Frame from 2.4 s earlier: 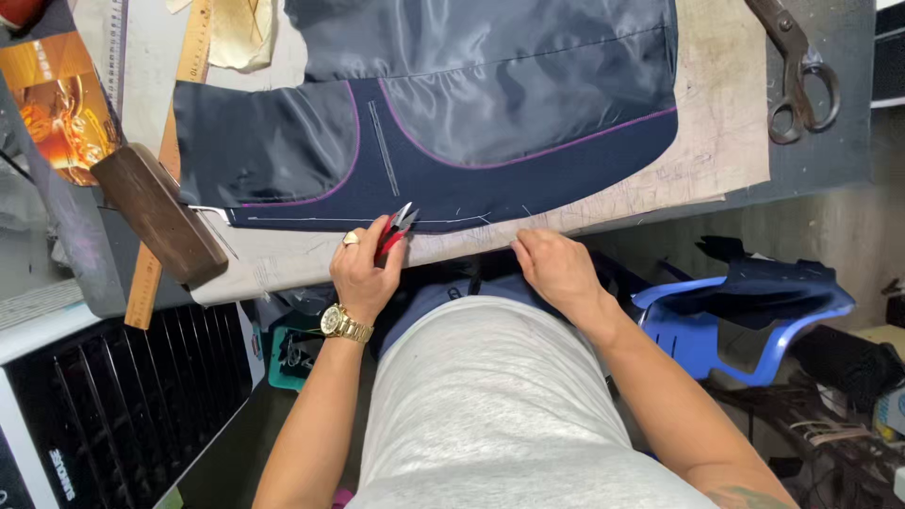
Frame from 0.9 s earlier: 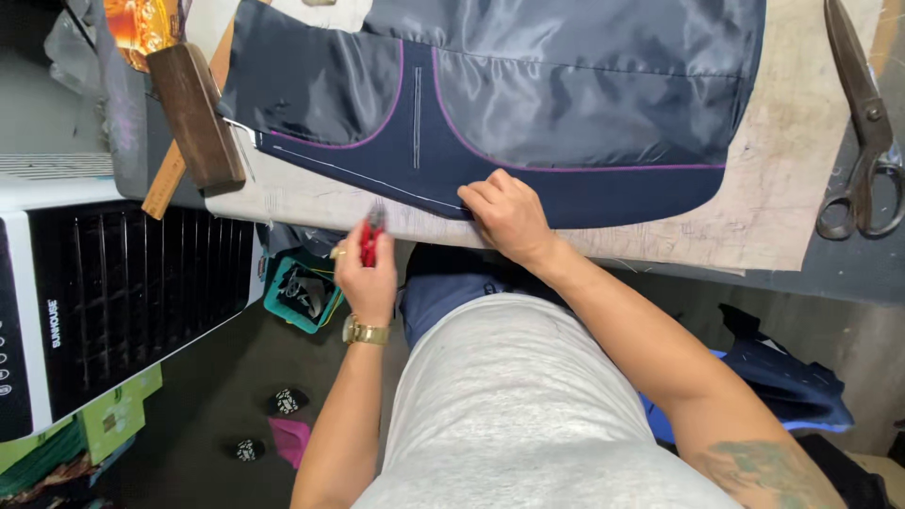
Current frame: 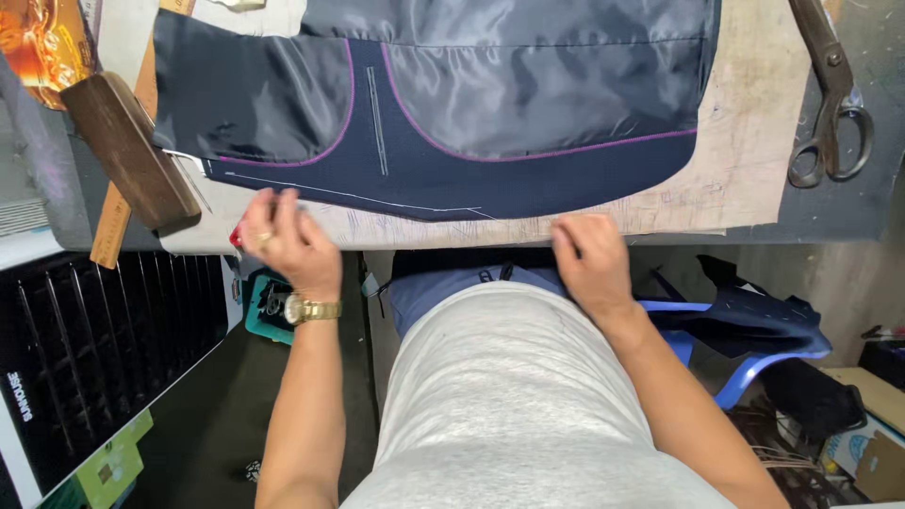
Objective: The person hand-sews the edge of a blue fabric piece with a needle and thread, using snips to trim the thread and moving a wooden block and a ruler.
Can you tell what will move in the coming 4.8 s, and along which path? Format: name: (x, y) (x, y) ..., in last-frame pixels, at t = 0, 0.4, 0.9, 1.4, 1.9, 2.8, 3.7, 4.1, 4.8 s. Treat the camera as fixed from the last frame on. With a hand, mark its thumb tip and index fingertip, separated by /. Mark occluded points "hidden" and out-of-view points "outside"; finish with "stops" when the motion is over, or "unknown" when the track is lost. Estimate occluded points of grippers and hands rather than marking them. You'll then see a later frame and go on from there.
white sewing thread: (474, 212) (474, 212) (474, 212) (474, 212) (477, 217) (544, 273) (452, 227) (390, 245) (340, 240)
left hand: (300, 209)/(294, 191) (354, 196)/(352, 179) (356, 195)/(354, 177) (420, 193)/(421, 188) (478, 235)/(483, 228) (524, 282)/(529, 279) (388, 249)/(394, 244) (393, 263)/(399, 258) (309, 240)/(313, 252)
right hand: (553, 228)/(551, 223) (591, 216)/(593, 209) (559, 234)/(570, 230) (543, 227)/(550, 219) (536, 241)/(534, 238) (581, 278)/(584, 243) (490, 244)/(490, 231) (392, 254)/(399, 223) (349, 254)/(340, 206)

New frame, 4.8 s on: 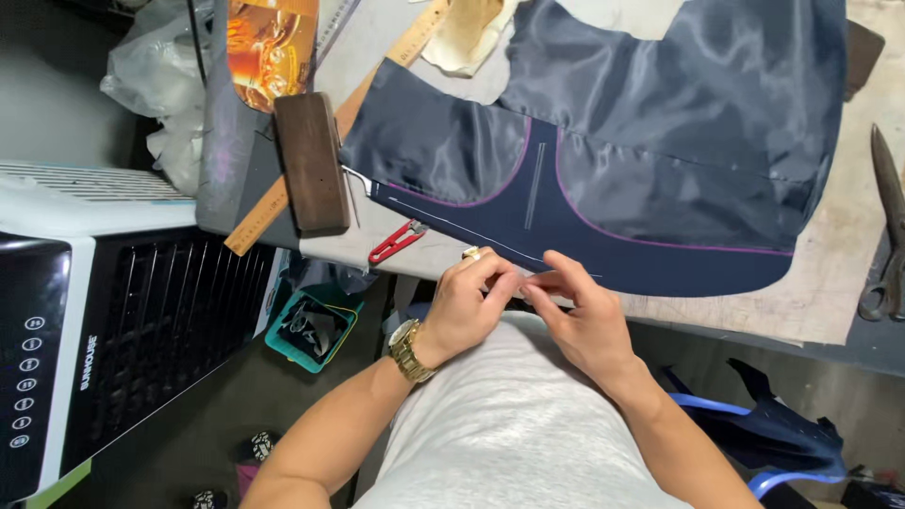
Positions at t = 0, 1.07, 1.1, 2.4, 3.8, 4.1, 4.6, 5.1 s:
red thread snips: (397, 242) (468, 276) (469, 276) (440, 255) (418, 244) stops
white sewing thread: (526, 277) (512, 291) (513, 292) (558, 279) (546, 261) (539, 260) (536, 262) (527, 255)
left hand: (516, 272)/(514, 282) (503, 282)/(492, 296) (506, 279)/(496, 293) (450, 270)/(455, 245) (158, 203)/(165, 200) (140, 210)/(151, 208) (118, 226)/(131, 224) outside/(11, 237)
right hand: (532, 291)/(544, 249) (515, 302)/(516, 266) (517, 302)/(521, 268) (551, 295)/(574, 257) (547, 252)/(573, 236) (538, 252)/(564, 238) (534, 253)/(556, 244) (523, 245)/(546, 235)

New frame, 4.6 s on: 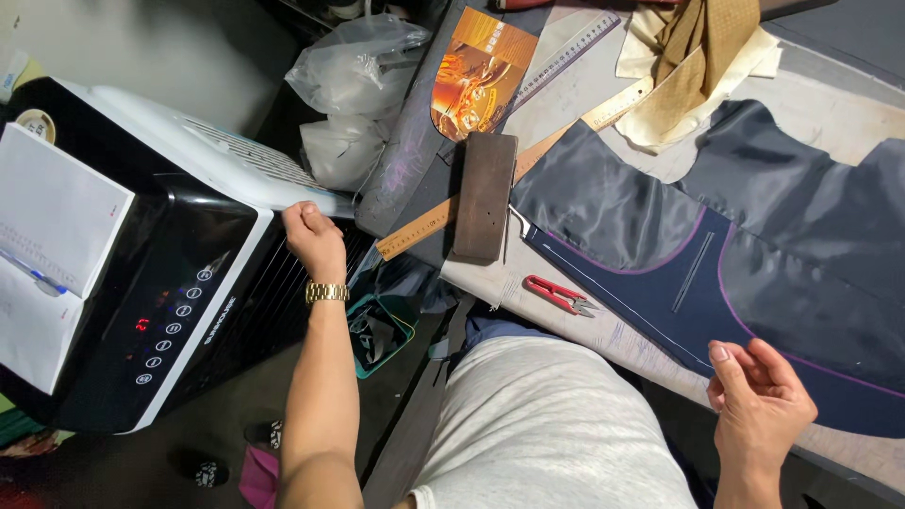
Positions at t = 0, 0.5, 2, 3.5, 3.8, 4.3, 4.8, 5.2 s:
sewing needle: hidden hidden (367, 184) (374, 194) (664, 307) (882, 388) (875, 363) outside
white sewing thread: (713, 353) (704, 344) (716, 351) (715, 350) (675, 326) (812, 375) (883, 388) outside
left hand: (307, 208)/(315, 209) (244, 200)/(253, 203) (365, 182)/(368, 181) (361, 188)/(358, 196) (647, 325)/(642, 316) (893, 387)/(880, 393) (872, 355)/(871, 352) (902, 374)/outside
right hand: (717, 344)/(742, 342) (707, 334)/(732, 330) (721, 344)/(744, 340) (721, 347)/(748, 338) (677, 348)/(700, 329) (802, 385)/(819, 365) (889, 390)/outside outside

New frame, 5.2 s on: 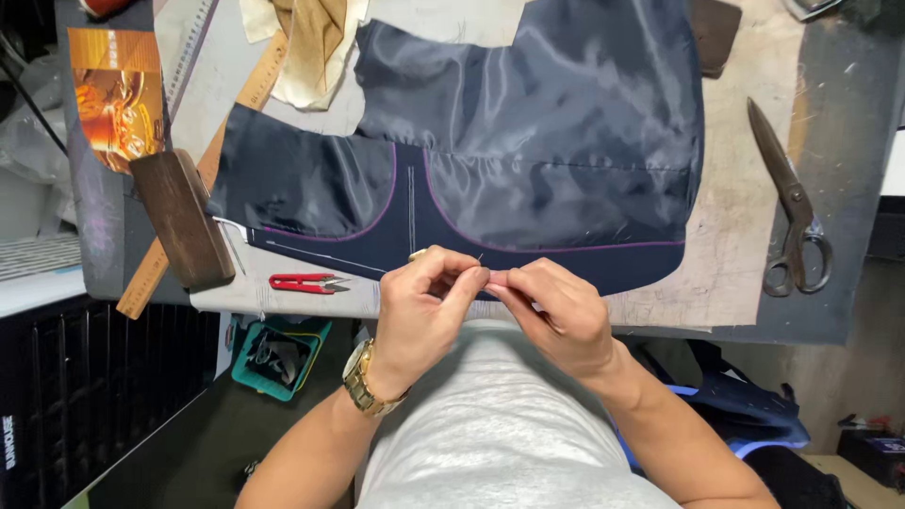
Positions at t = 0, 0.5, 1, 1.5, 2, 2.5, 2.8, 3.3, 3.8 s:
navy fabric piece with satin lining: (488, 163) (488, 163) (488, 163) (488, 163) (488, 163) (488, 163) (488, 163) (488, 163) (521, 174)
sewing needle: (485, 273) (502, 302) (508, 302) (508, 303) (496, 298) (464, 256) (474, 251) hidden hidden
white sewing thread: (486, 274) (498, 278) (501, 278) (502, 277) (497, 281) (492, 285) (488, 281) (477, 277) (468, 274)
left hand: (478, 269)/(479, 272) (504, 309)/(503, 303) (507, 309)/(508, 302) (510, 311)/(508, 303) (497, 305)/(503, 305) (463, 255)/(460, 259) (474, 253)/(472, 255) (548, 286)/(588, 282) (551, 267)/(544, 266)
right hand: (490, 280)/(492, 280) (507, 295)/(523, 269) (515, 303)/(530, 268) (516, 305)/(532, 272) (500, 307)/(510, 274) (513, 284)/(525, 270) (521, 298)/(519, 290) (418, 298)/(410, 299) (427, 277)/(405, 299)

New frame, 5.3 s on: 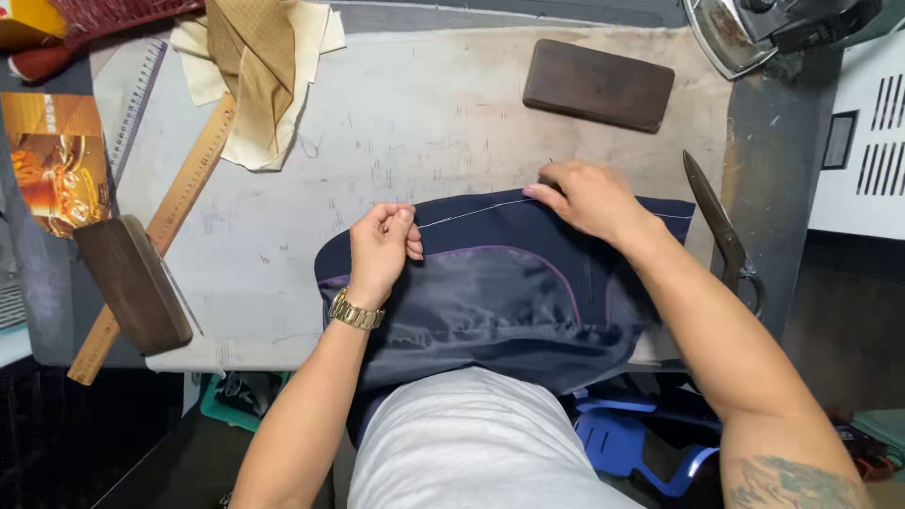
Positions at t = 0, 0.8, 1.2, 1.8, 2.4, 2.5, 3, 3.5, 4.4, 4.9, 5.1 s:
sewing needle: (414, 209) (467, 206) (467, 205) (473, 205) (470, 207) (470, 207) (468, 206) (473, 205) (474, 213) (476, 217) (486, 207)
white sewing thread: (445, 219) (481, 205) (476, 206) (487, 206) (481, 207) (481, 207) (479, 208) (485, 208) (485, 214) (488, 218) (496, 213)
left hand: (404, 211)/(413, 211) (459, 207)/(459, 209) (457, 207)/(458, 209) (463, 208)/(464, 209) (459, 209)/(461, 209) (459, 209)/(460, 210) (458, 208)/(458, 210) (465, 207)/(464, 209) (469, 208)/(470, 214) (470, 215)/(470, 218) (481, 209)/(483, 212)
right hand: (528, 189)/(542, 182) (505, 189)/(498, 180) (493, 196)/(487, 190) (497, 191)/(492, 183) (486, 195)/(480, 183) (486, 196)/(479, 182) (483, 196)/(472, 183) (487, 196)/(475, 180) (498, 209)/(482, 196) stops

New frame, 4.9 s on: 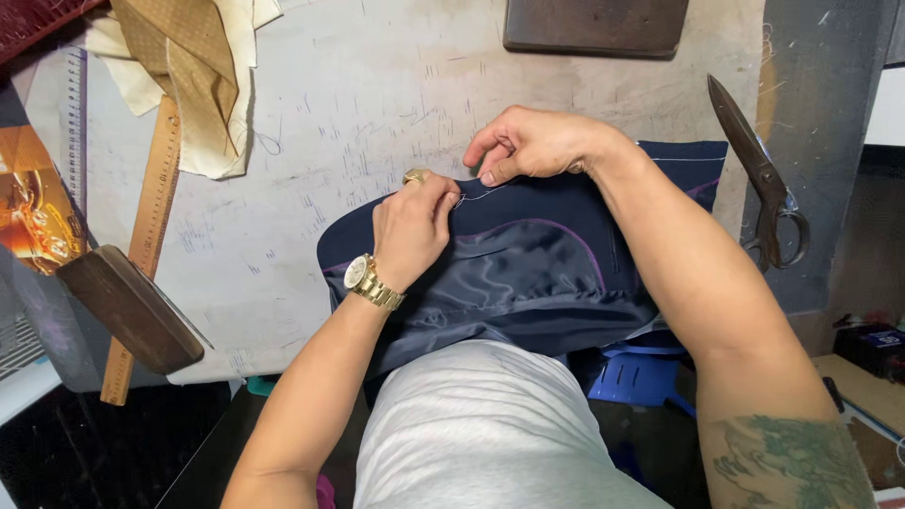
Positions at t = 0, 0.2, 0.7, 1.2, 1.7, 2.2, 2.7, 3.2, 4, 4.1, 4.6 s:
sewing needle: (461, 197) (468, 188) hidden hidden hidden hidden (427, 182) (415, 181) (422, 193) stops
white sewing thread: (475, 197) (481, 194) (481, 196) (480, 198) (483, 201) (482, 189) (446, 185) (440, 190) stops
left hand: (454, 196)/(455, 199) (463, 192)/(466, 194) (488, 193)/(491, 192) (514, 231)/(513, 231) (507, 246)/(506, 245) (474, 207)/(474, 207) (417, 179)/(425, 179) (409, 175)/(414, 182) (411, 205)/(415, 202) stops
right hand: (489, 183)/(467, 172) (488, 183)/(466, 166) (480, 185)/(459, 170) (485, 182)/(466, 166) (481, 183)/(466, 164) (472, 162)/(467, 155) (489, 170)/(479, 150) (485, 171)/(472, 152) (440, 178)/(426, 159) stops

